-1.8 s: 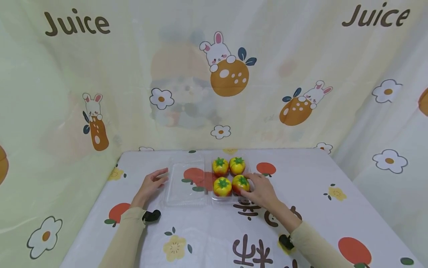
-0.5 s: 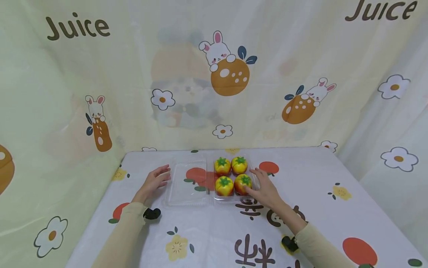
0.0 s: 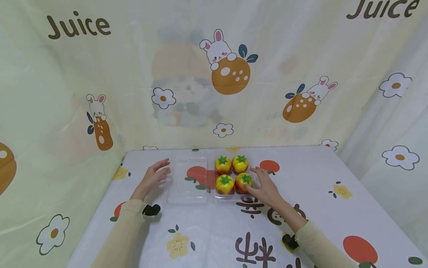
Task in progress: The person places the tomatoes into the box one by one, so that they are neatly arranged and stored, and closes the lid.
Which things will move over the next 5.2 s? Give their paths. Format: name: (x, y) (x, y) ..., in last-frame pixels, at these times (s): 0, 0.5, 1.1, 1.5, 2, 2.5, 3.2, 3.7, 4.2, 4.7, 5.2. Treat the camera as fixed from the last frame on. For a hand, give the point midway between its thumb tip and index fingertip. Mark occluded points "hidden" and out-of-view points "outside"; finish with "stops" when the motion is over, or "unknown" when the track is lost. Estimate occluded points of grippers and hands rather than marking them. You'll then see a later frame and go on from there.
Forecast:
clear plastic hinged box lid: (188, 180) (188, 179) (187, 176) (188, 175) (188, 173) (188, 172) (189, 171) (190, 169) (191, 168) stops
left hand: (177, 163) (177, 161) (171, 155) (172, 153) (175, 156) (176, 155) (179, 155) (180, 151) (181, 150) stops

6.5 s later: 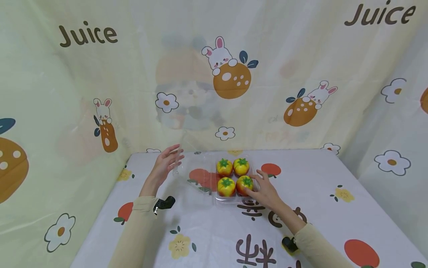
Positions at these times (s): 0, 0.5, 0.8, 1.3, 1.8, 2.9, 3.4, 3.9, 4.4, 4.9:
clear plastic hinged box lid: (195, 167) (196, 166) (196, 165) (197, 164) (198, 164) (200, 164) (202, 163) stops
left hand: (187, 148) (188, 147) (189, 147) (190, 146) (192, 145) (196, 145) (198, 144) (199, 143) stops
right hand: (253, 181) (253, 181) (252, 181) (252, 181) (252, 181) (253, 181) (253, 181) (253, 179) (262, 175) (264, 176)

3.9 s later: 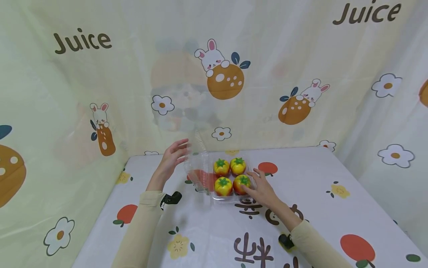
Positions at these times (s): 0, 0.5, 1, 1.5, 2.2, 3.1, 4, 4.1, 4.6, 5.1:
clear plastic hinged box lid: (199, 162) (200, 162) (201, 162) (202, 161) (204, 160) (207, 160) (212, 160) (213, 160) stops
left hand: (195, 144) (197, 144) (198, 144) (200, 146) (202, 147) (208, 146) (212, 147) (213, 147) stops
right hand: (250, 178) (258, 173) (260, 175) stops

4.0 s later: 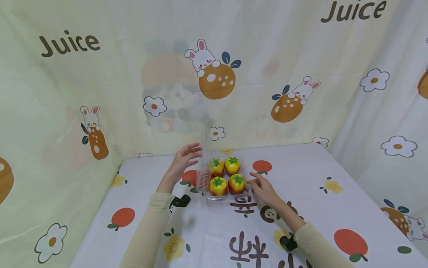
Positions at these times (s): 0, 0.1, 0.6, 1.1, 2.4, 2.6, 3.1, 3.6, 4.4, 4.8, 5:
clear plastic hinged box lid: (205, 160) (206, 160) (207, 160) (209, 159) (212, 160) (213, 160) (214, 160) (216, 160) (218, 161) stops
left hand: (206, 147) (206, 147) (207, 148) (208, 150) (210, 153) (210, 153) (212, 154) (213, 154) (214, 155) stops

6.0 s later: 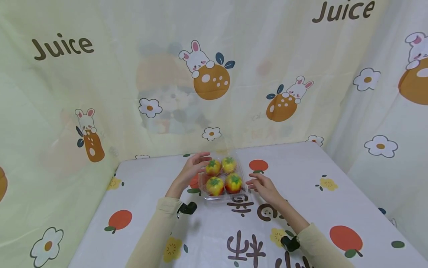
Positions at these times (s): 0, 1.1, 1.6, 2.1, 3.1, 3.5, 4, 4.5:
clear plastic hinged box lid: (219, 164) (221, 167) (222, 168) (223, 169) (224, 172) stops
left hand: (217, 157) (219, 159) (221, 160) (225, 163) (229, 168) stops
right hand: (257, 176) (257, 177) (257, 178) (259, 178) (257, 185) (255, 190) stops

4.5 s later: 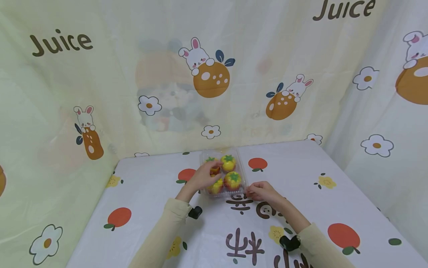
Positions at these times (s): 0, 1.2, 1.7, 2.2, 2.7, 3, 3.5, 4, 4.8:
right hand: (252, 188) (252, 188) (253, 189) (252, 189) (252, 189) (252, 189) (252, 188) (251, 169) (247, 163)

